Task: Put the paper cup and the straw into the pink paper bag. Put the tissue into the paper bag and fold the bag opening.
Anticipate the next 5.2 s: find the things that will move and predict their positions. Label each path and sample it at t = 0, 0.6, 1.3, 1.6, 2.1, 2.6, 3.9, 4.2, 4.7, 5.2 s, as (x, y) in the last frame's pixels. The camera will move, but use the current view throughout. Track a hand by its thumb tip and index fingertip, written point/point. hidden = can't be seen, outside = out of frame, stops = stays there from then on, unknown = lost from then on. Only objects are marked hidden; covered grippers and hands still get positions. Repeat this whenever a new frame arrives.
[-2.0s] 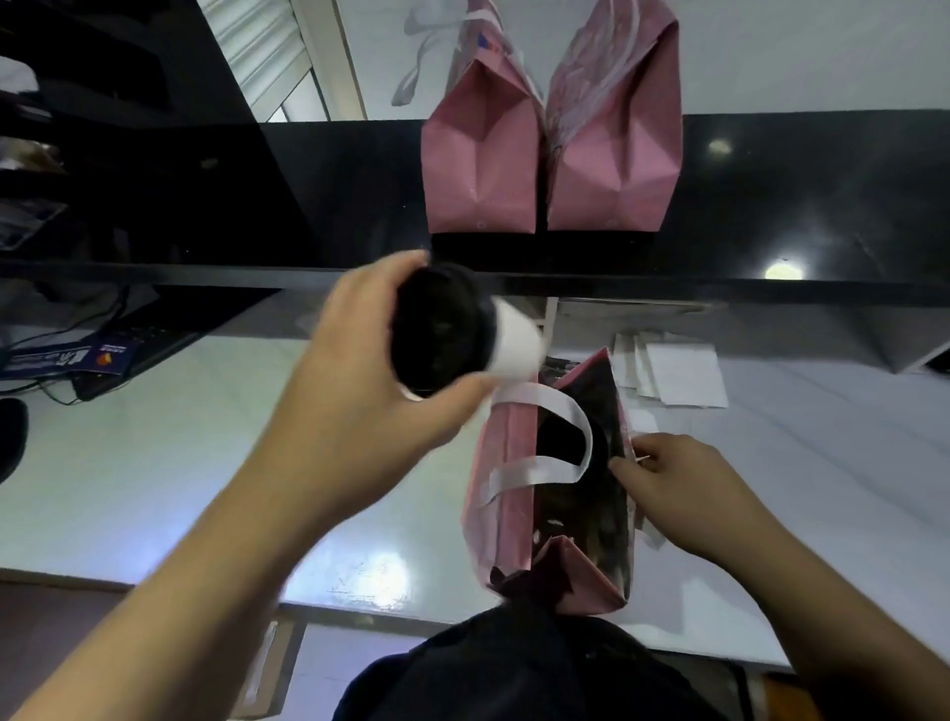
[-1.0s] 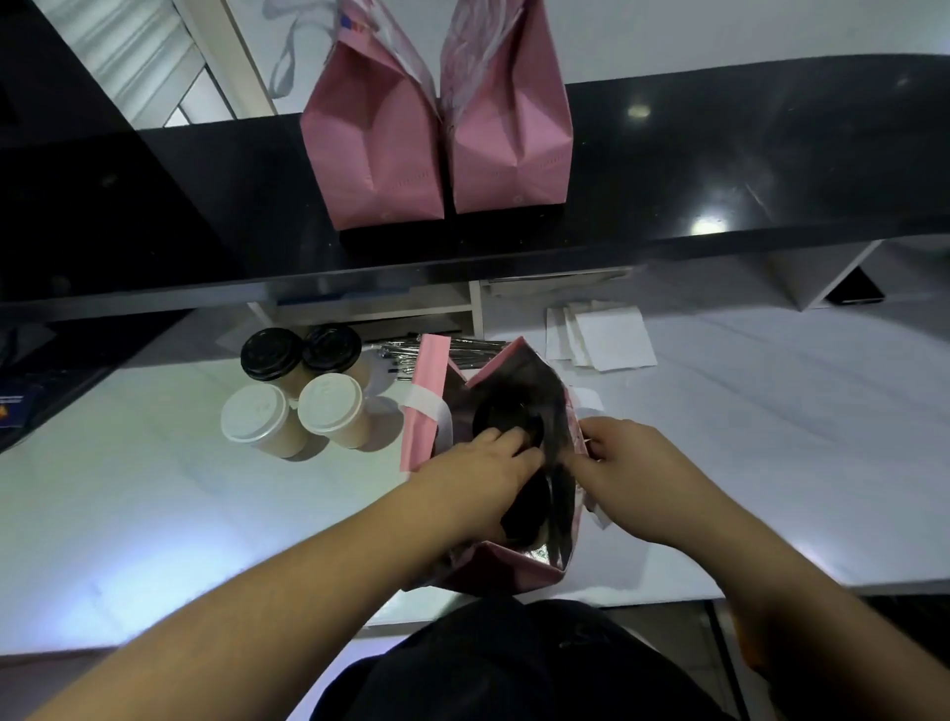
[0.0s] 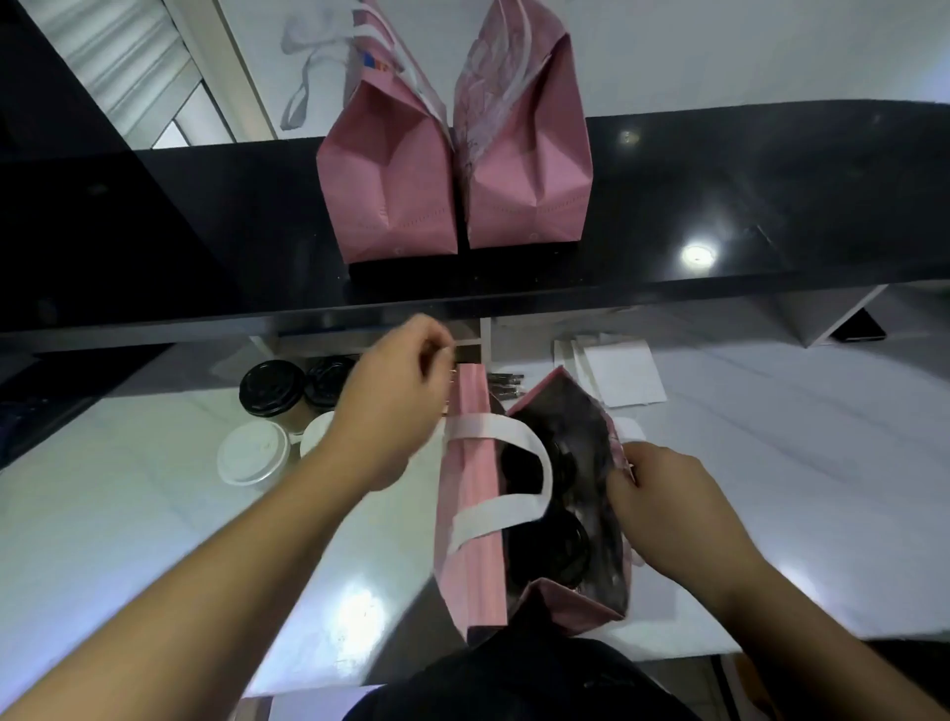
pink bag with white handles: (527, 505) (533, 481) (532, 475) (533, 476) (538, 476) (529, 479) (549, 496) (531, 495) (530, 491) (528, 499)
left hand: (446, 348)/(454, 350) (464, 420)/(460, 407) (460, 407)/(460, 402) (452, 420)/(457, 419) (456, 428)/(457, 427) (425, 420)/(424, 427) (529, 462)/(495, 432) (534, 530)/(479, 482) (436, 428)/(446, 442) (488, 399)/(497, 404)
right hand: (619, 460)/(635, 501) (609, 461)/(619, 494) (597, 453)/(606, 490) (598, 456)/(605, 491) (611, 460)/(619, 492) (602, 451)/(614, 488) (611, 444)/(628, 417) (574, 398)/(566, 344) (621, 388)/(610, 395) (631, 474)/(634, 498)

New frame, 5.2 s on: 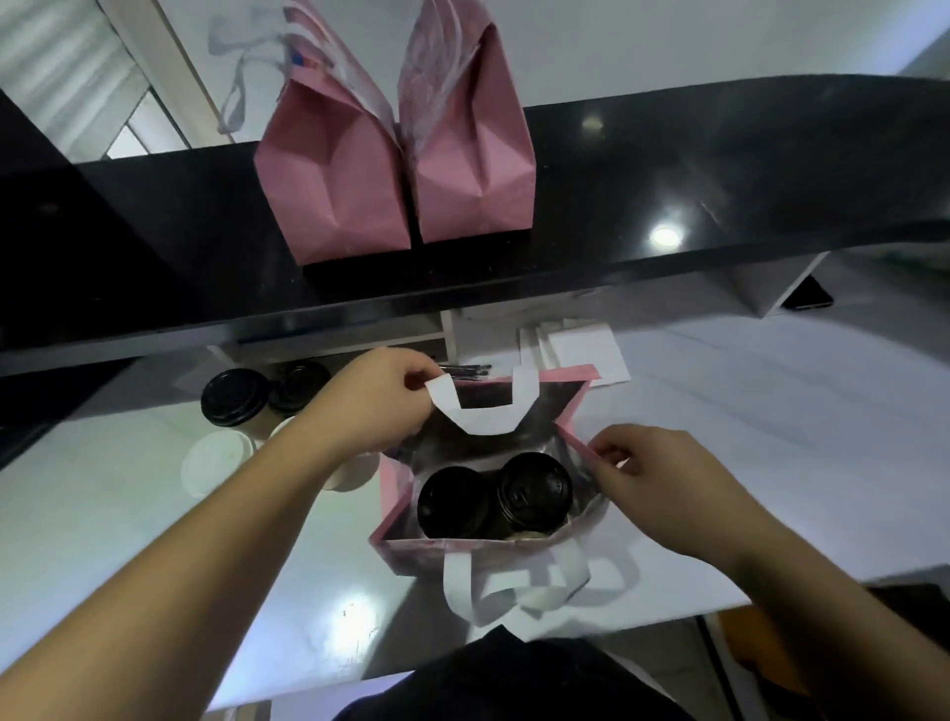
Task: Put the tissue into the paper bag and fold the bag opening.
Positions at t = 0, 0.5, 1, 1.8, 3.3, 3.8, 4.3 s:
pink bag with white handles: (487, 483) (487, 467) (485, 439) (484, 429) (483, 446) (483, 458) (478, 457)
white tissue: (589, 352) (589, 352) (584, 344) (597, 334) (613, 334) (541, 380) (439, 357)
left hand: (443, 389)/(452, 393) (420, 395)/(429, 385) (412, 381)/(429, 374) (414, 373)/(429, 374) (409, 374)/(426, 370) (404, 347)/(421, 353) (406, 344)/(422, 344)
right hand: (584, 450)/(589, 473) (602, 385)/(594, 386) (549, 359)/(578, 345) (590, 348)/(590, 348) (642, 324)/(633, 329) (576, 336)/(567, 359) (480, 330)/(474, 327)

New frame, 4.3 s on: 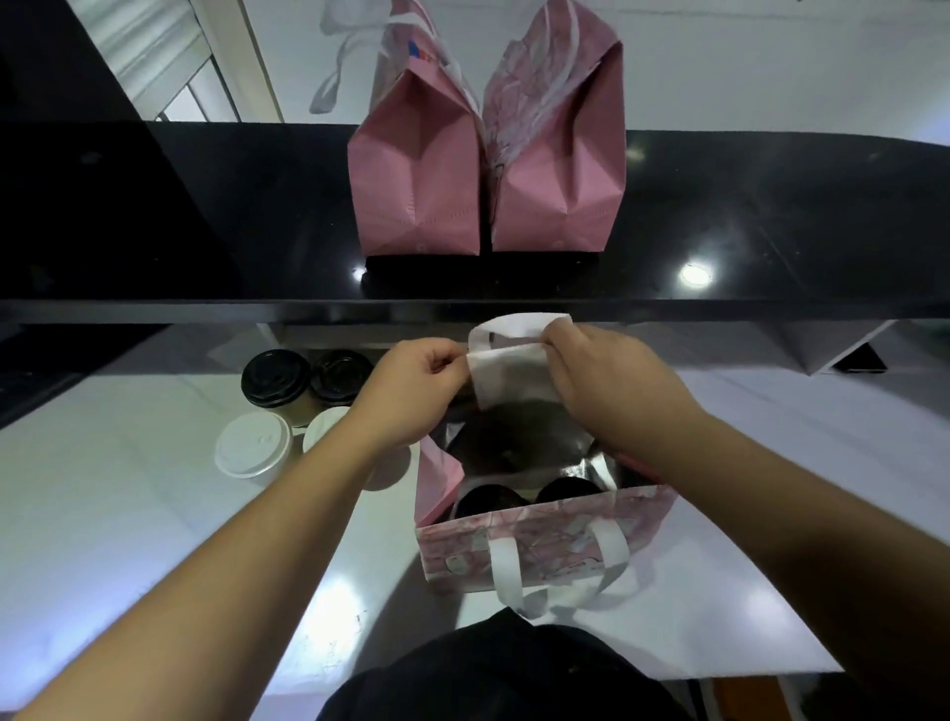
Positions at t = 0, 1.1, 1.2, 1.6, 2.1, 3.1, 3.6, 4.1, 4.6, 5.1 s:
pink bag with white handles: (534, 483) (535, 508) (542, 508) (539, 506) (539, 505) (539, 500) (540, 500) (541, 503) (548, 516) (546, 505)
white tissue: (515, 375) (537, 487) (537, 487) (537, 487) hidden hidden hidden hidden hidden hidden
left hand: (475, 355)/(490, 357) (474, 404)/(478, 393) (455, 414)/(448, 399) (459, 526)/(474, 477) (449, 493)/(413, 412) (420, 502)/(457, 469) (415, 495)/(458, 470) (445, 495)/(471, 465) (539, 457)/(551, 439) (512, 456)/(496, 449)
right hand: (557, 352)/(549, 348) (588, 465)/(580, 468) (623, 472)/(615, 459) (628, 496)/(600, 456) (615, 463)/(642, 415) (620, 474)/(624, 432) (625, 460)/(620, 440) (614, 465)/(610, 445) (563, 456)/(548, 447) (616, 454)/(608, 448)

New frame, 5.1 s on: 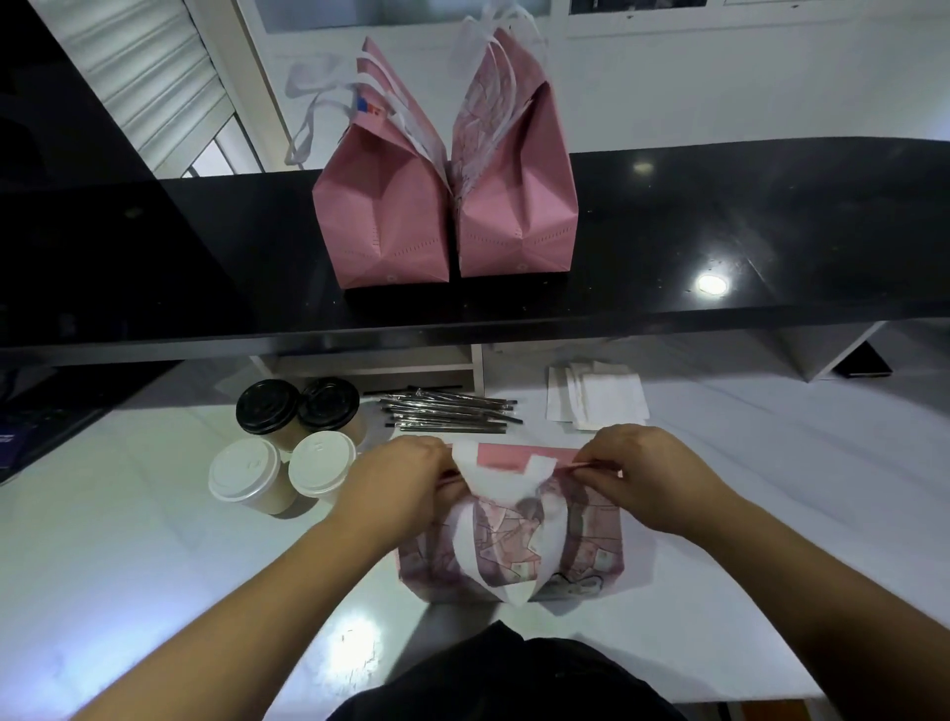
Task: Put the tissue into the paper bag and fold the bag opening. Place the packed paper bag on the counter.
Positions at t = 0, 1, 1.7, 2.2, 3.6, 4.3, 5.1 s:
pink bag with white handles: (509, 520) (503, 513) (634, 506) (781, 300) (636, 166) stops
left hand: (474, 473)/(461, 467) (410, 484)/(416, 449) (582, 571)/(581, 479) (781, 348)/(769, 237) (674, 231)/(644, 169) (784, 543)/(781, 472) unknown
right hand: (577, 469)/(571, 463) (543, 483)/(528, 452) (694, 420)/(716, 470) (943, 97)/outside (726, 158)/(733, 146) (877, 594)/(912, 571) unknown

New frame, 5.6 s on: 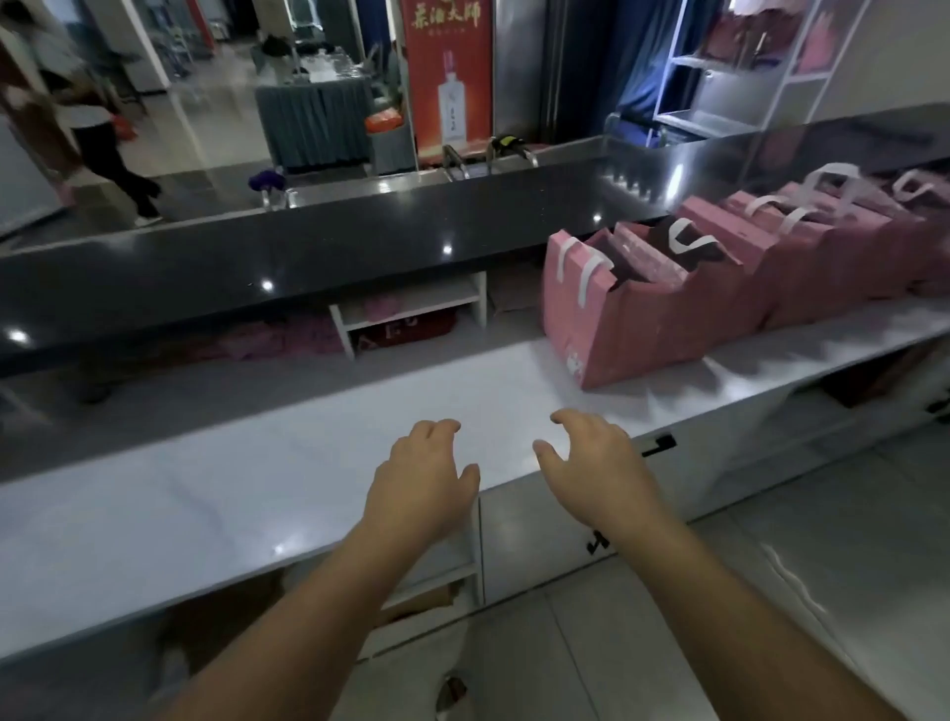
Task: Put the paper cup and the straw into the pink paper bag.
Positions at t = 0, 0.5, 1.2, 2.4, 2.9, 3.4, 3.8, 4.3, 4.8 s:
pink bag with white handles: (598, 312) (598, 312) (603, 311) (437, 406) (169, 611) outside outside hidden hidden
left hand: (473, 456)/(455, 413) (568, 311)/(552, 294) (617, 266)/(581, 252) (365, 378)/(393, 391) outside/(1, 699) outside unknown
right hand: (541, 440)/(554, 415) (617, 302)/(631, 295) (636, 253)/(631, 249) (450, 339)/(449, 339) (146, 521)/(142, 531) outside outside unknown

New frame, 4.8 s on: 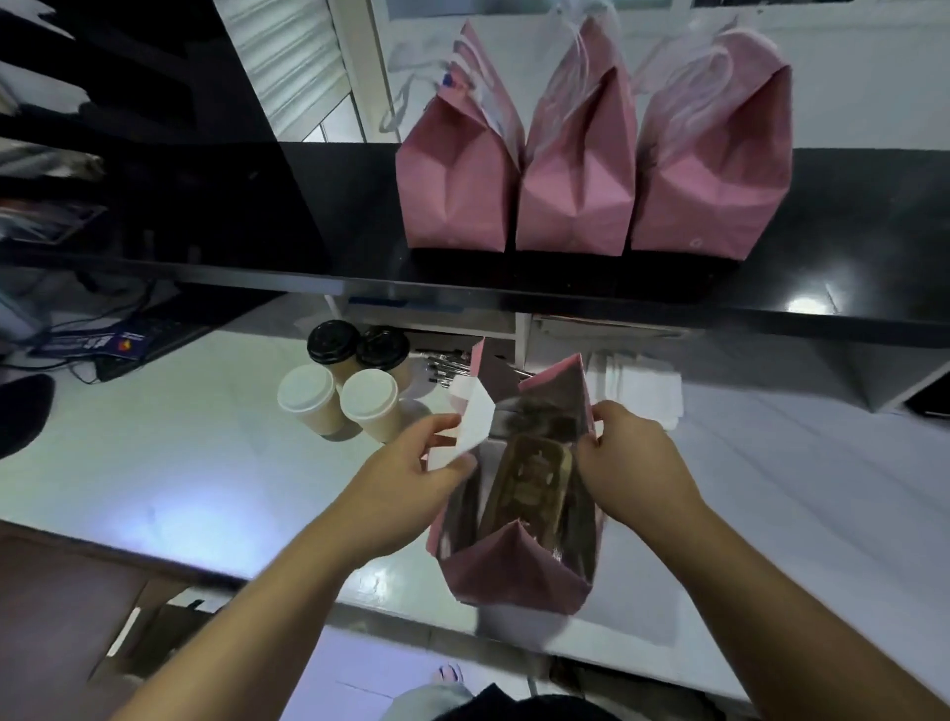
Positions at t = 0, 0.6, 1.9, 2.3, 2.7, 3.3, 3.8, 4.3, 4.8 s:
paper cup with white lid: (373, 404) (371, 391) (556, 441) (554, 441) (549, 439) (559, 449) (540, 454) (516, 448) (516, 448)
left hand: (474, 446)/(470, 406) (390, 402)/(382, 357) (554, 453)/(568, 407) (530, 456)/(547, 408) (533, 461)/(543, 402) (548, 470)/(557, 408) (524, 476)/(537, 419) (517, 347)/(522, 330) (339, 397)/(303, 370)
right hand: (580, 428)/(581, 422) (557, 413)/(582, 410) (600, 451)/(597, 471) (603, 449)/(603, 470) (605, 454)/(605, 475) (608, 451)/(613, 478) (601, 445)/(608, 479) (592, 440)/(603, 481) (592, 438)/(602, 483)

